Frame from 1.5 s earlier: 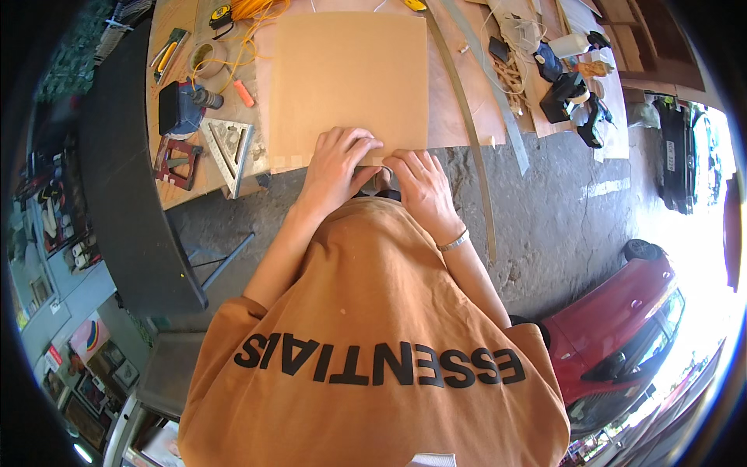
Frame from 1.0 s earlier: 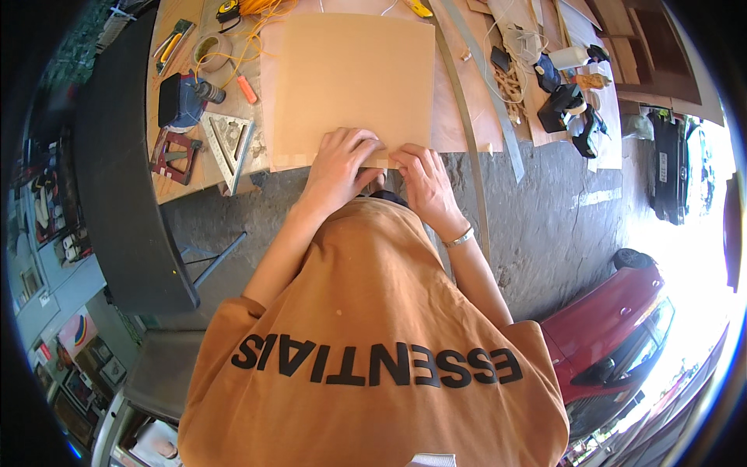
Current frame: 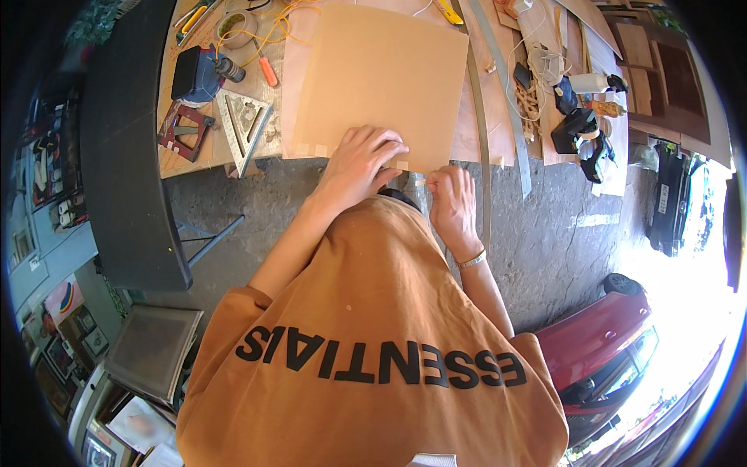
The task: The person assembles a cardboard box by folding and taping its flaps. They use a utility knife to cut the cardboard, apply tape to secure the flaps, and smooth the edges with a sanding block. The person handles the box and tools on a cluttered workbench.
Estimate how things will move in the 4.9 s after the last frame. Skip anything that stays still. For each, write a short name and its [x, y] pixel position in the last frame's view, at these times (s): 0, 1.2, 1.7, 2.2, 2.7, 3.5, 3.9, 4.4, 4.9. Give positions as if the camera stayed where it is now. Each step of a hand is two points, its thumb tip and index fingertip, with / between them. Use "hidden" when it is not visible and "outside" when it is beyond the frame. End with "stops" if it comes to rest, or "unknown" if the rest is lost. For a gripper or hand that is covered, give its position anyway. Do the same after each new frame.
masking tape piece: [402, 165] [402, 165] [402, 165] [402, 165] [402, 165] [402, 165] [387, 157] [392, 153] [398, 156]
left hand: [398, 172]/[405, 149] [378, 166]/[379, 136] [379, 168]/[380, 138] [378, 168]/[379, 140] [378, 167]/[379, 141] [387, 189]/[380, 181] [368, 166]/[362, 141] [368, 162]/[368, 130] [368, 163]/[367, 135]
right hand: [437, 186]/[434, 180] [408, 167]/[399, 158] [410, 161]/[409, 155] [409, 164]/[408, 160] [412, 172]/[411, 168] [410, 186]/[401, 178] [394, 159]/[385, 151] [396, 157]/[388, 144] [396, 156]/[394, 150]

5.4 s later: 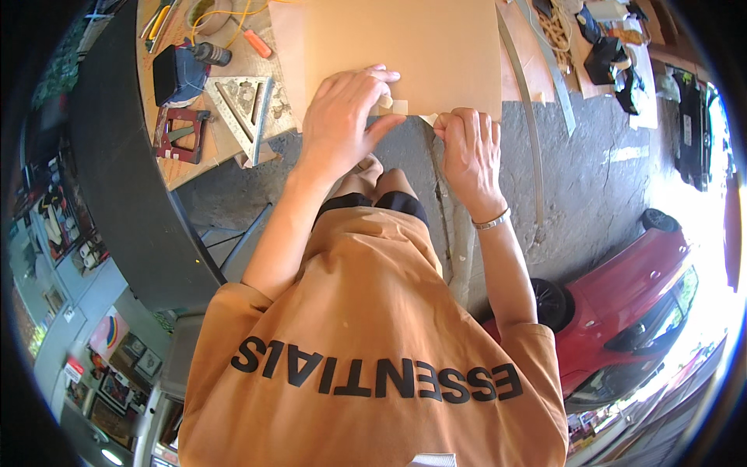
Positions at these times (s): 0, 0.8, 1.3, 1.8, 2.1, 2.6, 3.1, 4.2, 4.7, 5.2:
cardboard box: [403, 44] [381, 76] [381, 76] [381, 76] [381, 76] [381, 76] [381, 76] [375, 65] [382, 78] [392, 97]
masking tape piece: [428, 119] [417, 194] [363, 189] [318, 185] [320, 185] [325, 183] [334, 182] [333, 121] [337, 120] [344, 124]
masking tape piece: [399, 107] [399, 107] [399, 107] [399, 107] [399, 107] [399, 107] [399, 107] [386, 106] [402, 103] [423, 139]
left hand: [398, 116]/[386, 93] [415, 197]/[410, 189] [354, 176]/[345, 185] [329, 183]/[320, 187] [333, 184]/[322, 187] [339, 182]/[329, 185] [351, 184]/[338, 177] [352, 110]/[343, 110] [360, 108]/[346, 111] [369, 121]/[351, 118]
right hand: [441, 131]/[443, 126] [428, 199]/[425, 195] [424, 183]/[424, 173] [429, 142]/[479, 121] [433, 135]/[484, 115] [408, 150]/[430, 139] [424, 120]/[420, 116] [394, 116]/[390, 103] [422, 106]/[416, 100] [429, 148]/[429, 143]

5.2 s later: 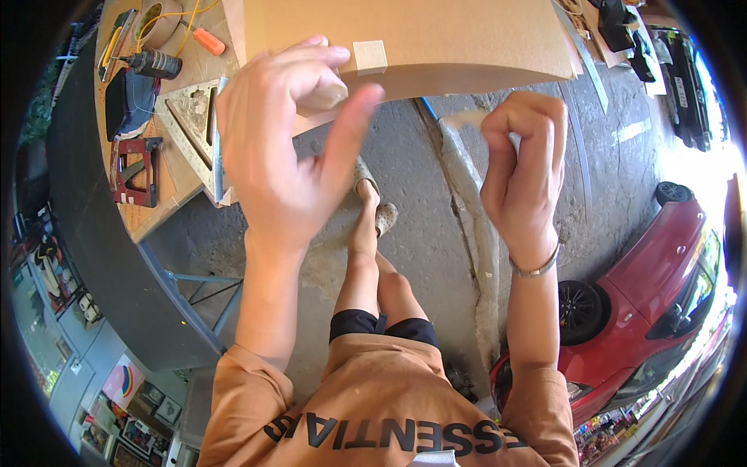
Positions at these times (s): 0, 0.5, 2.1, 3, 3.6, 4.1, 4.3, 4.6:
cardboard box: [409, 35] [409, 35] [392, 31] [362, 64] [347, 59] [359, 60] [350, 38] [370, 34]
masking tape piece: [323, 96] [306, 190] [310, 118] [275, 119] stops
masking tape piece: [370, 56] [370, 56] [404, 82] hidden hidden hidden hidden hidden
masking tape piece: [310, 65] [310, 65] [310, 65] [310, 65] [312, 64] [330, 61] [343, 66] [366, 77]
left hand: [370, 89]/[335, 80] [348, 164]/[320, 160] [322, 83]/[301, 90] [298, 102]/[269, 120] [293, 83]/[265, 97] [302, 85]/[267, 108] stops
right hand: [476, 133]/[481, 120] [438, 75]/[429, 69] [438, 85]/[428, 73] [378, 49]/[360, 40] [339, 50]/[307, 44] [351, 39]/[323, 28] [381, 52]/[365, 45] [404, 84]/[389, 73]

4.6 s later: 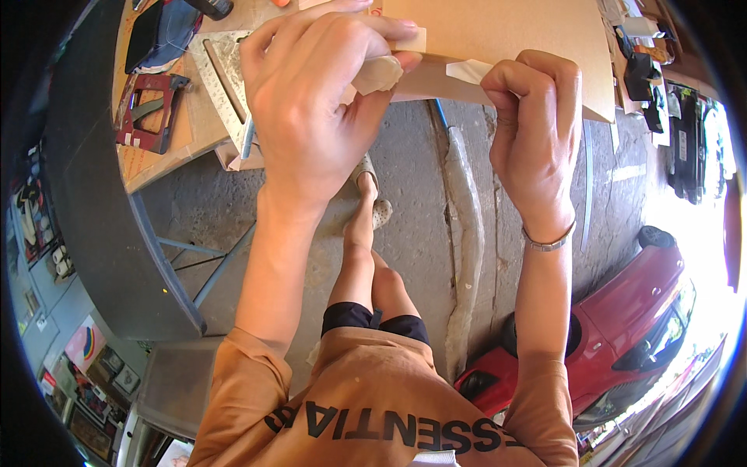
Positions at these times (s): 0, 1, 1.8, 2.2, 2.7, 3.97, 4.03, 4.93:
cardboard box: [473, 35] [445, 37] [444, 35] [448, 36] [460, 23] outside outside outside
masking tape piece: [377, 75] [354, 53] [350, 54] [348, 53] [345, 60] hidden hidden hidden
masking tape piece: [412, 40] [399, 44] [402, 41] [406, 38] [418, 64] hidden hidden hidden
left hand: [408, 53]/[380, 64] [385, 52]/[360, 49] [382, 62]/[356, 48] [390, 61]/[358, 48] [385, 62]/[370, 44] [435, 260]/[434, 236] [435, 261]/[434, 240] [413, 59]/[393, 38]
right hand: [495, 88]/[495, 76] [423, 31]/[407, 14] [420, 32]/[411, 8] [427, 34]/[420, 13] [457, 73]/[446, 56] [471, 284]/[471, 250] [485, 279]/[484, 251] [600, 85]/[598, 83]

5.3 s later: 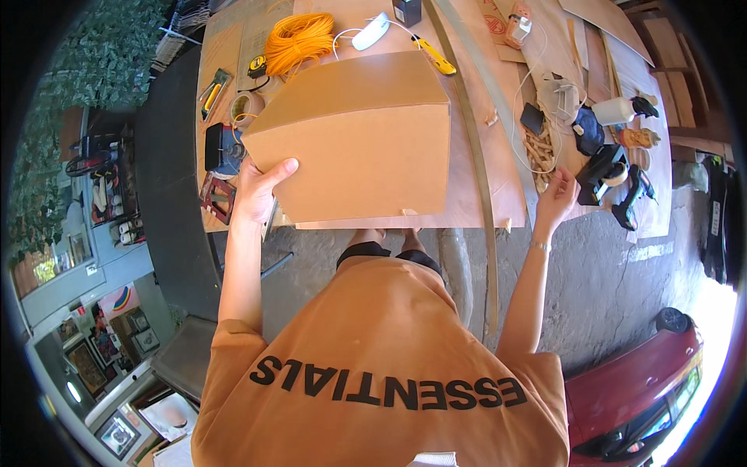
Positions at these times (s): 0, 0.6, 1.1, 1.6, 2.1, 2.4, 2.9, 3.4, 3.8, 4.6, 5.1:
cardboard box: [356, 142] [351, 155] [338, 155] [343, 169] [351, 171] [352, 177] [361, 174] [359, 177] [354, 167] [367, 137] [372, 128]
left hand: [293, 161]/[289, 139] [290, 180]/[289, 153] [269, 218]/[270, 186] [271, 216]/[270, 195] [276, 220]/[278, 198] [277, 218]/[277, 205] [282, 207]/[287, 193] [269, 194]/[279, 179] [262, 131]/[276, 125] [377, 71]/[380, 56] [388, 176]/[395, 127]
right hand: [558, 172]/[561, 167] [437, 143]/[438, 123] [440, 181]/[446, 151] [448, 190]/[450, 161] [454, 194]/[456, 166] [455, 196]/[456, 169] [460, 198]/[462, 170] [456, 202]/[460, 172] [459, 213]/[441, 180] [487, 219]/[489, 206] [526, 134]/[532, 122]

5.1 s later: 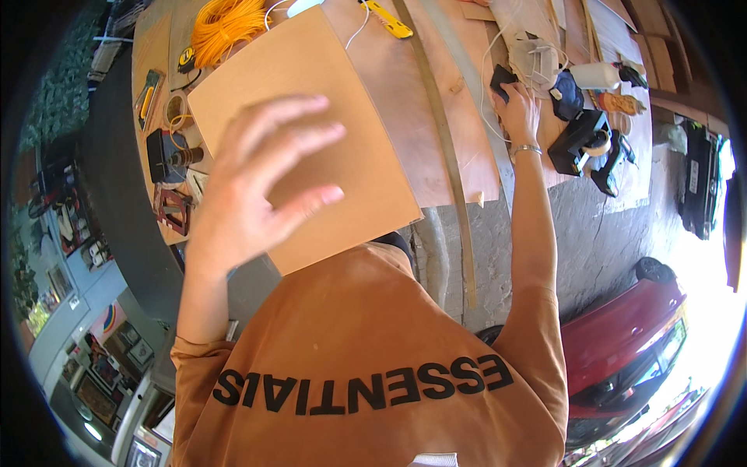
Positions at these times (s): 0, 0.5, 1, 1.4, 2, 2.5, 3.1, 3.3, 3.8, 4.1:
black sanding block: [503, 81] [516, 76] [511, 156] [470, 224] [452, 311] [426, 313] [440, 209] [430, 191] [435, 213] [429, 210]
left hand: [334, 192]/[335, 129] [392, 241]/[408, 191] [405, 227]/[393, 168] [435, 209]/[433, 200] [424, 309]/[460, 310] [411, 333]/[420, 323] [345, 208]/[363, 151] [362, 193]/[398, 139] [361, 182]/[393, 140] [360, 184]/[393, 141]
right hand: [496, 97]/[502, 84] [527, 78]/[529, 73] [538, 148]/[540, 132] [518, 215]/[506, 182] [457, 337]/[430, 290] [442, 363]/[412, 310] [421, 249]/[429, 204] [416, 230]/[417, 183] [415, 238]/[417, 192] [408, 236]/[412, 192]

